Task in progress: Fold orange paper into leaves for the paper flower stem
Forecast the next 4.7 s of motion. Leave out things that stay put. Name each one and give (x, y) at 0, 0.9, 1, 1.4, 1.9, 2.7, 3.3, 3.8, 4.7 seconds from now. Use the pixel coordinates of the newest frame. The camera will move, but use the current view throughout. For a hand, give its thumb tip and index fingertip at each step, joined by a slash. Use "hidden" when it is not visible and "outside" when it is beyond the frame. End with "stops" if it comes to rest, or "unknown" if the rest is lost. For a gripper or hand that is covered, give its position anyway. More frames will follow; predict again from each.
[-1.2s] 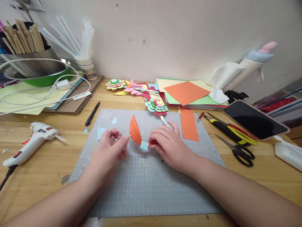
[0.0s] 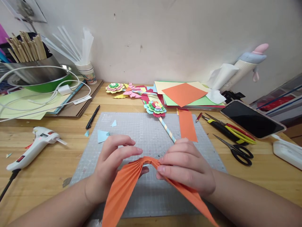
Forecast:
pleated orange paper leaves with blue center: (148, 161) (147, 147) (147, 147) (145, 146) (141, 152) (148, 148) (148, 144) (148, 143) (147, 149)
left hand: (142, 165)/(140, 152) (137, 149)/(137, 139) (141, 154)/(138, 139) (145, 162)/(126, 138) (146, 160)/(130, 139) (138, 147)/(125, 135) (132, 142)/(128, 142) (136, 174)/(136, 162) (123, 138)/(129, 161)
right hand: (161, 172)/(160, 171) (157, 141)/(158, 140) (157, 141)/(158, 139) (155, 144)/(158, 142) (152, 148)/(156, 146) (158, 141)/(160, 141) (159, 138)/(161, 138) (159, 137)/(161, 138) (158, 142)/(160, 142)

